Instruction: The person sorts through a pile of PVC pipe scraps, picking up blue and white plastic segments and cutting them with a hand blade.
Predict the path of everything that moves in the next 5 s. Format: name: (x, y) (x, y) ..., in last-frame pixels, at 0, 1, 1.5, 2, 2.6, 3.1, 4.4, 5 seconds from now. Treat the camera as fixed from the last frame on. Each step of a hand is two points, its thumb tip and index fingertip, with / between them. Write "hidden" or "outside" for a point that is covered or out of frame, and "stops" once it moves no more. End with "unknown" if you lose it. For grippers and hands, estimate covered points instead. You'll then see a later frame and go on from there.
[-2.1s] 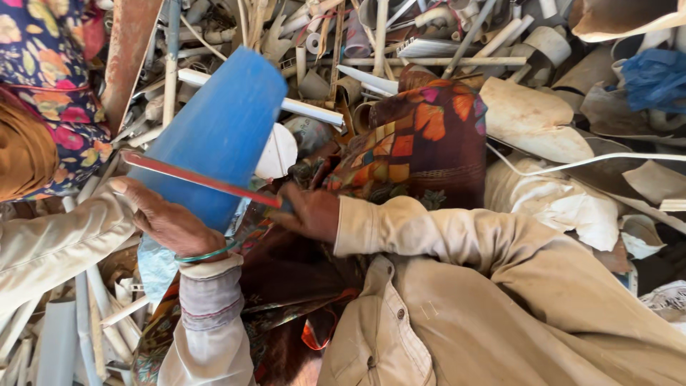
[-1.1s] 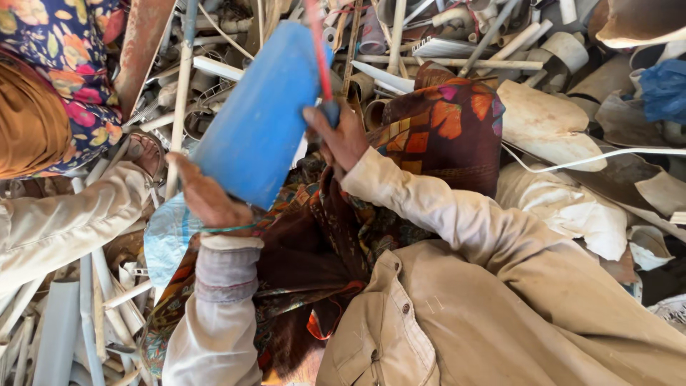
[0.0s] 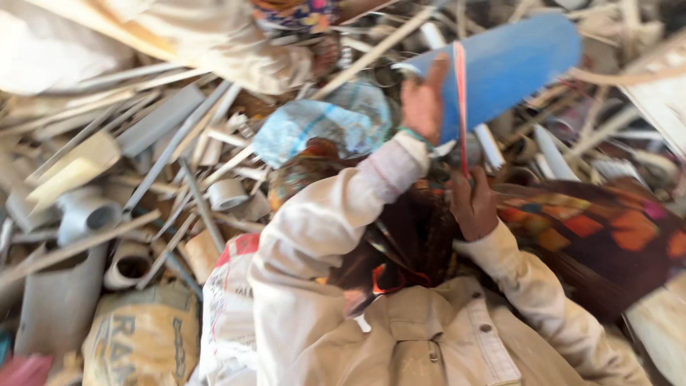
blue curved PVC pipe segment: (498, 71) (489, 77) (497, 89) (492, 103) (498, 89) (522, 107) (486, 82) (476, 77)
red hand blade with dark handle: (462, 118) (532, 123) (516, 125) (488, 106) (510, 106) hidden (473, 106) (465, 106)
left hand: (438, 76)/(439, 57) (472, 66)/(481, 44) (490, 76)/(494, 81) (476, 93)/(477, 90) (481, 97)/(462, 114) (496, 134)/(488, 129) (425, 65)/(422, 69) (413, 51)/(424, 50)
right hand: (465, 174)/(467, 169) (527, 126)/(513, 151) (501, 153)/(491, 163) (481, 158)/(483, 159) (499, 150)/(495, 159) (513, 156)/(508, 152) (499, 167)/(508, 163) (522, 154)/(514, 158)

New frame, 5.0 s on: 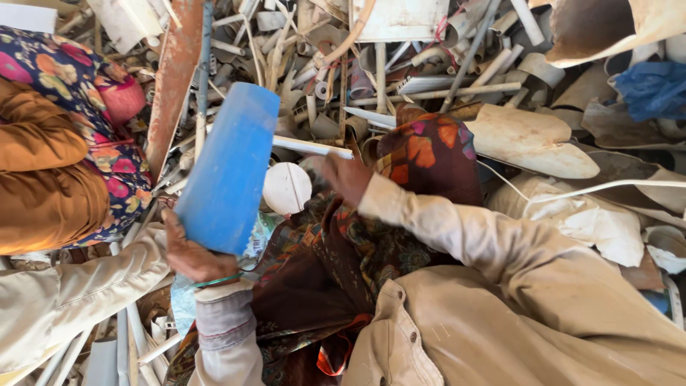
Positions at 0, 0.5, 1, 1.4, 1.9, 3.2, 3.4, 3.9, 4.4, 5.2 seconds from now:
blue curved PVC pipe segment: (229, 168) (223, 148) (208, 145) (228, 148) (249, 164) (239, 162) (235, 167) (247, 167) (233, 170) outside
red hand blade with dark handle: (244, 192) (241, 196) (233, 200) (250, 140) (271, 166) (262, 167) (295, 137) (250, 172) (305, 130) (295, 148)
left hand: (161, 213)/(176, 194) (160, 210)/(164, 184) (154, 211)/(172, 190) (212, 195)/(218, 185) (241, 187)/(244, 180) (234, 185)/(249, 193) (223, 191)/(240, 190) (240, 192)/(252, 192) (201, 204)/(217, 186) outside
right hand: (312, 178)/(320, 176) (303, 205)/(316, 232) (299, 199)/(300, 212) (299, 167)/(296, 159) (305, 188)/(312, 174) (307, 195)/(308, 184) (309, 181)/(309, 161) (306, 196)/(305, 184) (320, 189)/(318, 162) (332, 183)/(341, 180)

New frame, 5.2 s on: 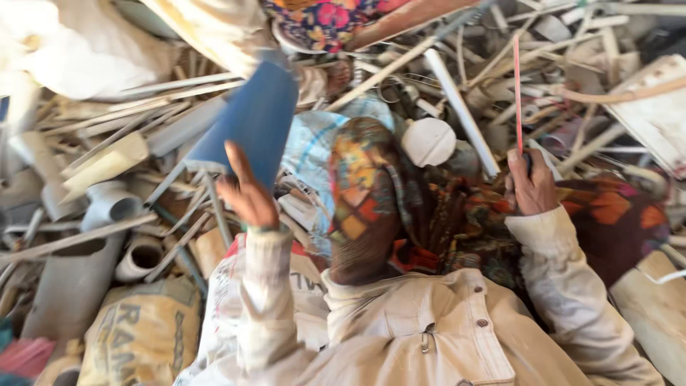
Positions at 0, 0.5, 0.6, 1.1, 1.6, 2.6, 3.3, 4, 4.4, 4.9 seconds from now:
blue curved PVC pipe segment: (252, 123) (243, 249) (180, 191) (329, 120) (515, 63) (428, 49) (394, 16) (443, 113) (450, 81) (445, 150)
red hand blade with dark handle: (519, 107) (488, 134) (493, 130) (503, 70) (650, 51) (515, 10) (623, 33) (537, 25) (622, 36) (468, 151)
left hand: (233, 162)/(239, 143) (214, 218)/(208, 227) (178, 204)/(173, 218) (301, 199)/(312, 174) (449, 123)/(470, 105) (404, 14)/outside (352, 2)/outside (429, 122)/(425, 82) (437, 87)/(431, 90) (431, 143)/(425, 139)
right hand: (512, 154)/(510, 164) (495, 175)/(494, 179) (494, 174)/(491, 179) (484, 147)/(471, 151) (582, 86)/(542, 98) (481, 53)/(496, 39) (529, 97)/(557, 68) (512, 82)/(534, 68) (592, 64)/(603, 43) (475, 191)/(481, 172)

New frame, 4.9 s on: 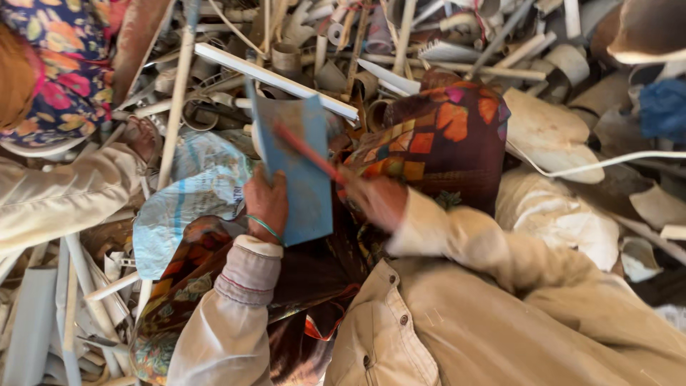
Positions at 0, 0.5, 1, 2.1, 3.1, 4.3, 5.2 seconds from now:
blue curved PVC pipe segment: (295, 163) (221, 114) (216, 97) (229, 102) (227, 106) (215, 93) (180, 75)
red hand blade with dark handle: (313, 158) (262, 139) (252, 117) (273, 109) (278, 114) (265, 126) (258, 89)
left hand: (277, 170)/(268, 168) (223, 137)/(214, 129) (207, 126)/(187, 105) (229, 130)/(223, 121) (222, 134)/(208, 116) (203, 123)/(192, 102) (168, 115)/(149, 90)
right hand: (351, 190)/(341, 164) (315, 172)/(305, 154) (299, 167)/(290, 133) (312, 151)/(299, 123) (319, 174)/(308, 143) (304, 176)/(298, 143) (286, 150)/(287, 115)

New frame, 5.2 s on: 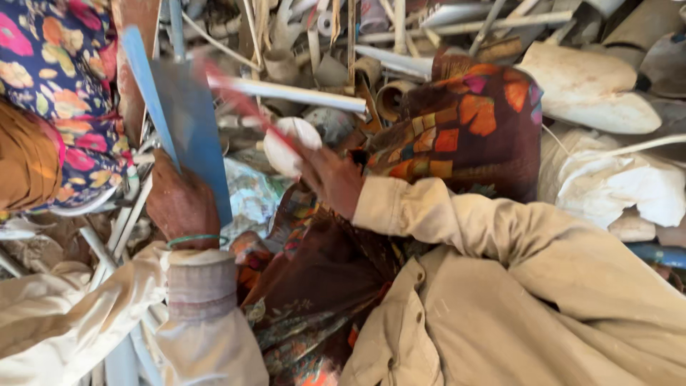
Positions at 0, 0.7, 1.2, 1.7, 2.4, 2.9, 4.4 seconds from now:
blue curved PVC pipe segment: (184, 127) (177, 130) (182, 145) (214, 139) (243, 138) (237, 139) (253, 146)
red hand blade with dark handle: (263, 120) (243, 120) (262, 143) (280, 135) (264, 116) (271, 112) (307, 93)
left hand: (182, 169)/(159, 149) (175, 154)/(161, 136) (176, 162)/(168, 152) (200, 160)/(191, 145) (224, 165)/(208, 145) (231, 163)/(216, 145) (191, 140)/(211, 131)
right hand: (304, 174)/(298, 141) (301, 164)/(292, 136) (314, 178)/(307, 166) (319, 172)/(324, 166) (308, 173)/(308, 163) (313, 166)/(316, 158) (299, 121)/(301, 133)

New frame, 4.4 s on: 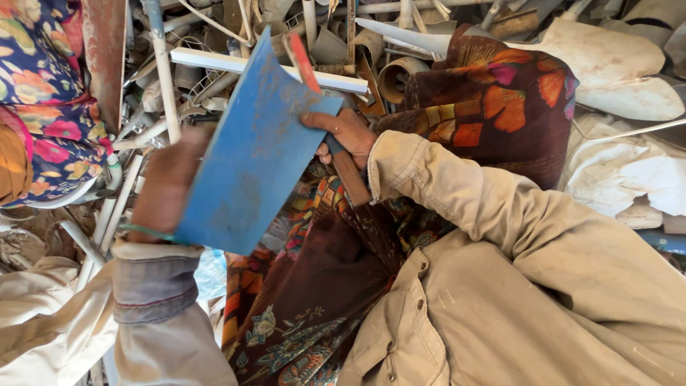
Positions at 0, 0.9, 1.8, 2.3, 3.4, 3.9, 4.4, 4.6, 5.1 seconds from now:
blue curved PVC pipe segment: (255, 148) (193, 85) (183, 85) (201, 83) (193, 92) (189, 82) (205, 95) (201, 101) (182, 104)
red hand blade with dark handle: (313, 86) (297, 91) (226, 142) hidden hidden (239, 144) (246, 113) (256, 118) (239, 138)
left hand: (187, 148)/(207, 133) (134, 80)/(127, 37) (140, 74)/(133, 50) (148, 82)/(146, 53) (146, 92)/(142, 64) (149, 88)/(140, 63) (177, 97)/(171, 72) (175, 103)/(176, 81) (156, 113)/(160, 89)
right hand: (305, 118)/(306, 130) (294, 96)/(289, 119) (302, 184)/(298, 168) (308, 168)/(308, 155) (320, 188)/(315, 176) (300, 187)/(301, 172) (277, 163)/(290, 166) (278, 150)/(289, 155) (283, 177)/(294, 172)

